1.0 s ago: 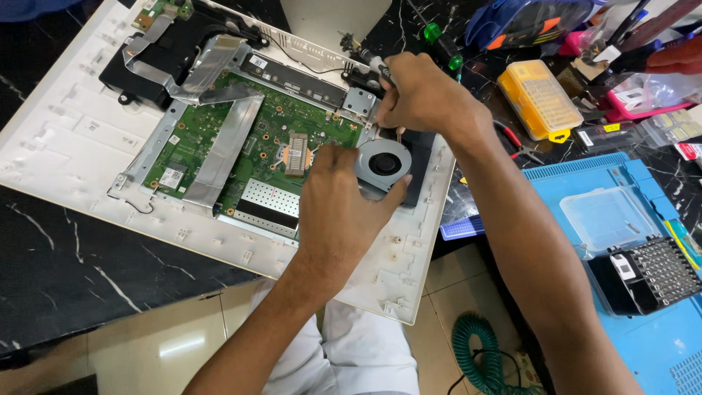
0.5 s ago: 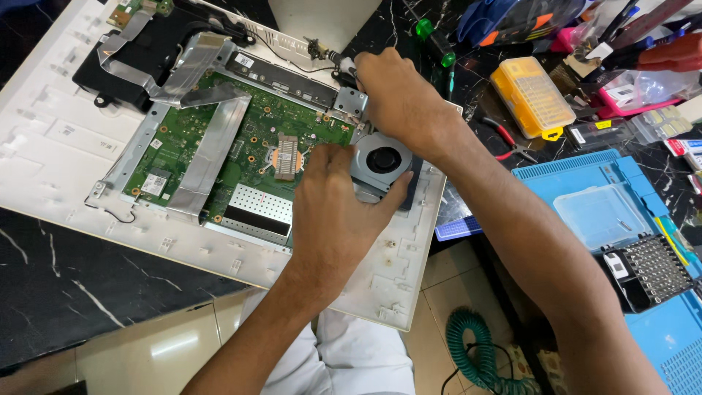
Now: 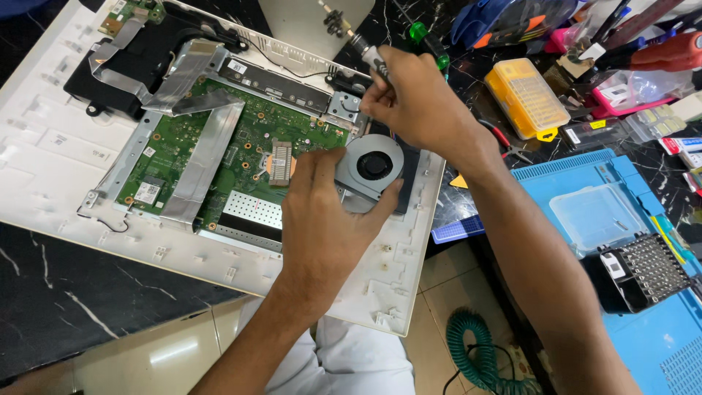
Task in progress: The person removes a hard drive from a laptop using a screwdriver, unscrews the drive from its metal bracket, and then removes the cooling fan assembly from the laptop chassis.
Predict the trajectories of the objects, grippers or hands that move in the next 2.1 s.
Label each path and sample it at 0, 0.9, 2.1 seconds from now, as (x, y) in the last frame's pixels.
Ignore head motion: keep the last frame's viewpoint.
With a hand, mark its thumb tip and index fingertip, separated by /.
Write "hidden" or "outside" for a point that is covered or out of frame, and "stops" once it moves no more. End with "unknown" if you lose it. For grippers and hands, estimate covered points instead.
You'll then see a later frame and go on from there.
silver and black cooling fan: (371, 167) outside outside
grey and black powered screwdriver: (372, 57) outside outside
left hand: (393, 186)/(346, 153) outside outside
right hand: (374, 99)/(386, 94) outside outside

